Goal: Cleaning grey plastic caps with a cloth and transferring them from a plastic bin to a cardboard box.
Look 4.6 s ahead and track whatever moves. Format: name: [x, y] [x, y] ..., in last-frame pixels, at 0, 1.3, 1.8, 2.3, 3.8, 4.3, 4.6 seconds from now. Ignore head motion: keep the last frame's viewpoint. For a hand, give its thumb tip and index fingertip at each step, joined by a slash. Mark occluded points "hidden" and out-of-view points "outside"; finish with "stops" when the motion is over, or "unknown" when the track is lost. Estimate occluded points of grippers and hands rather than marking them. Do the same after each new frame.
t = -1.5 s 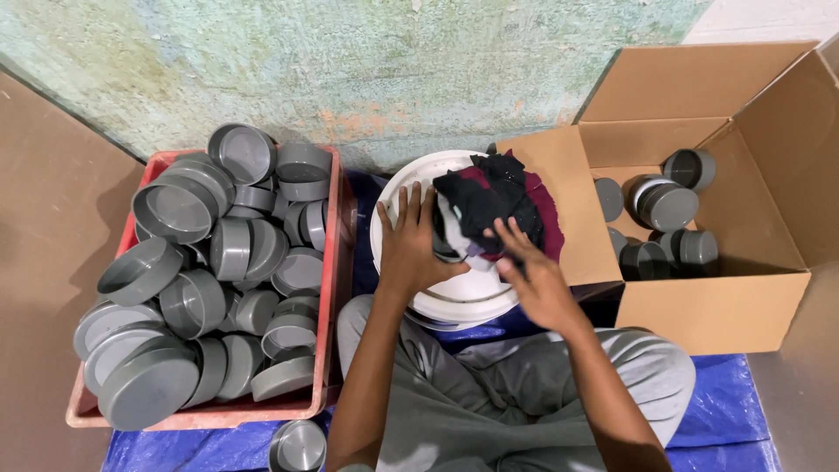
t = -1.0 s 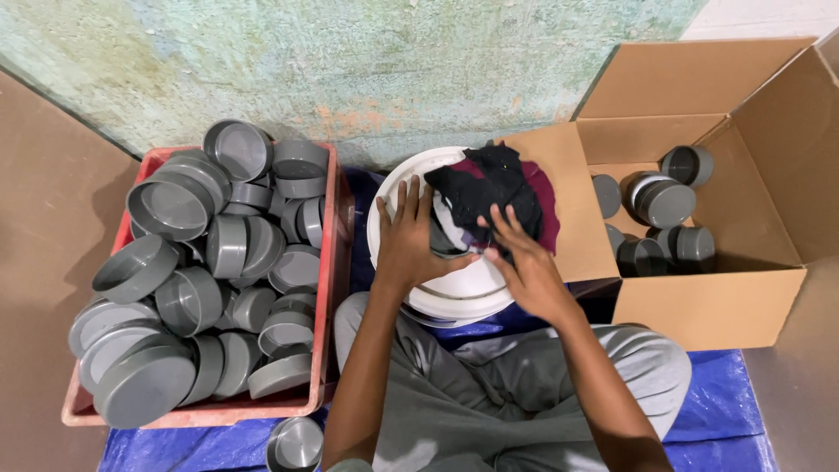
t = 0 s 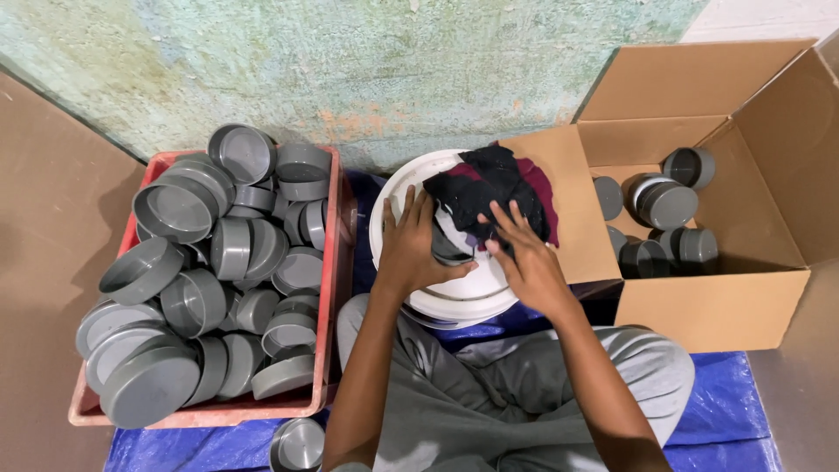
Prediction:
grey plastic cap: [452, 237] [451, 234] [451, 229] [427, 241] [465, 232] [461, 240] [460, 253]
left hand: [470, 269]/[434, 196] [474, 265]/[429, 190] [470, 262]/[427, 192] [439, 289]/[402, 207] [455, 264]/[450, 201] [454, 236]/[424, 210] [471, 269]/[429, 233]
right hand: [486, 247]/[487, 226] [486, 234]/[483, 214] [493, 224]/[488, 206] [482, 259]/[472, 234] [495, 217]/[478, 187] [475, 237]/[479, 217] [469, 262]/[478, 228]

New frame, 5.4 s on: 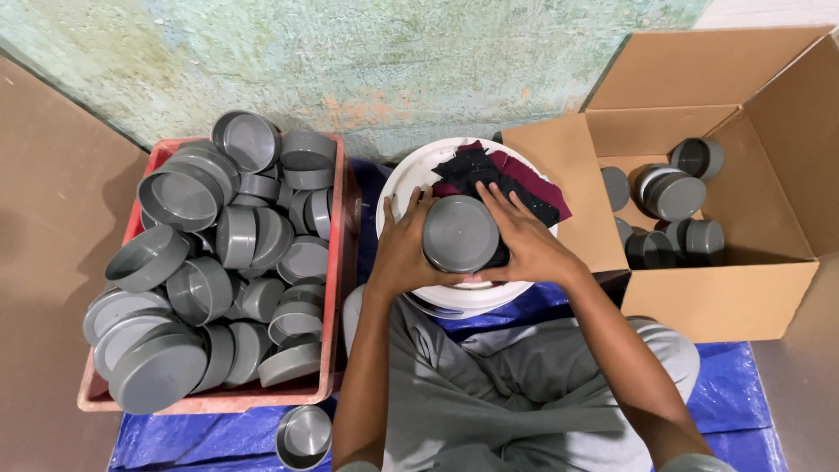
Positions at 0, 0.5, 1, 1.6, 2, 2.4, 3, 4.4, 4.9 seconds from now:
grey plastic cap: [460, 233] [455, 233] [462, 236] [459, 236] [456, 243] [457, 249] stops
black and maroon cloth: [498, 190] [548, 169] [518, 205] [514, 208] [508, 205] [508, 205] [506, 205] stops
right hand: [474, 287]/[476, 189] [564, 194]/[573, 147] [481, 242]/[468, 202] [473, 228]/[461, 195] [467, 259]/[454, 223] [476, 263]/[457, 242] [469, 287]/[453, 236] [462, 297]/[449, 230] [463, 297]/[449, 230]

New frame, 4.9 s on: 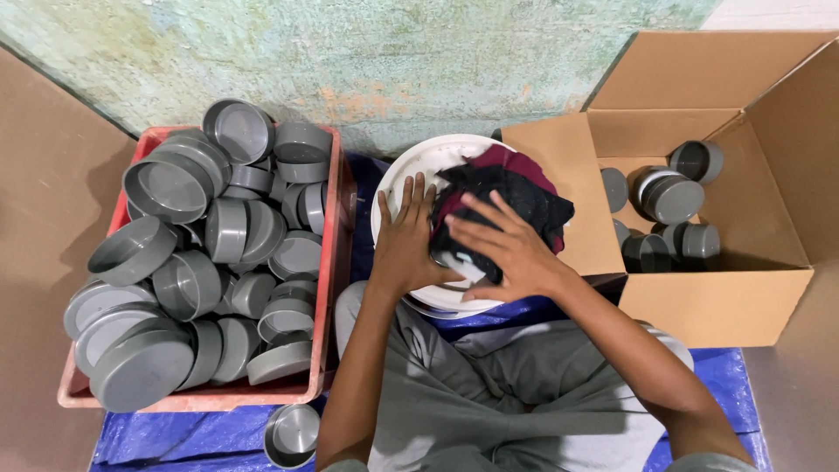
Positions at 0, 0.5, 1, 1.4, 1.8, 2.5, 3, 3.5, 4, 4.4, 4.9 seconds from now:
right hand: [459, 300]/[446, 232] [459, 295]/[448, 227] [458, 290]/[450, 218] [461, 273]/[457, 208] [462, 262]/[458, 200] [463, 287]/[449, 235] [461, 288]/[450, 234] [460, 287]/[453, 229] [457, 281]/[453, 220] [455, 269]/[454, 205] [455, 273]/[453, 206]

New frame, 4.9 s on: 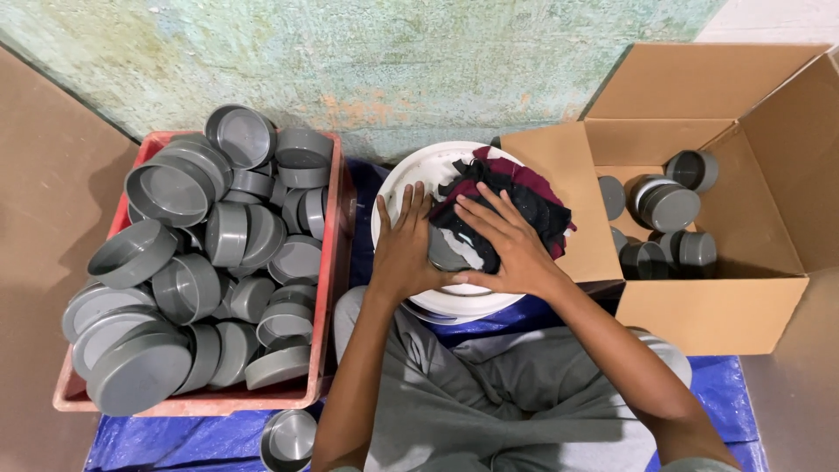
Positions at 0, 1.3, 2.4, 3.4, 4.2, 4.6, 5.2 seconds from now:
right hand: [454, 278]/[452, 212] [462, 308]/[452, 246] [467, 318]/[454, 252] [464, 312]/[451, 244] [458, 287]/[454, 227] [468, 310]/[458, 261] [463, 304]/[456, 258]

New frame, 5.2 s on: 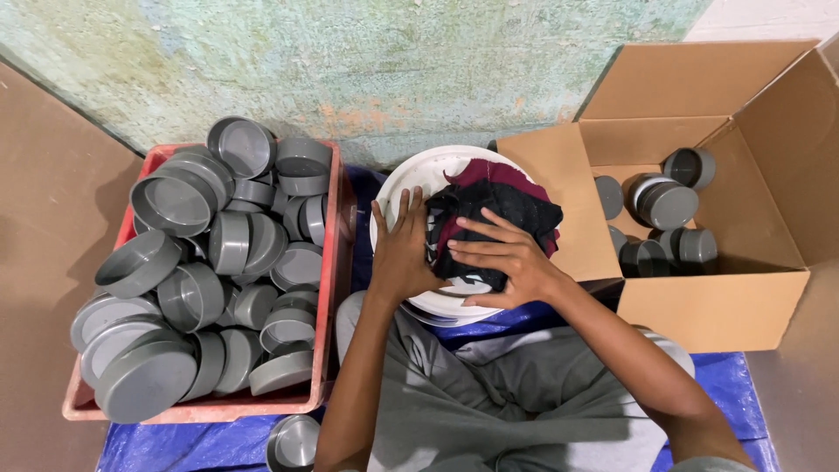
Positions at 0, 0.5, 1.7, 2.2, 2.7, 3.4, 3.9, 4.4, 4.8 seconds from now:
right hand: [459, 304]/[451, 259] [462, 304]/[452, 264] [456, 292]/[449, 243] [456, 302]/[445, 249] [459, 305]/[451, 260] [451, 284]/[448, 219] [452, 292]/[446, 232] [454, 296]/[446, 243] [459, 305]/[449, 259]

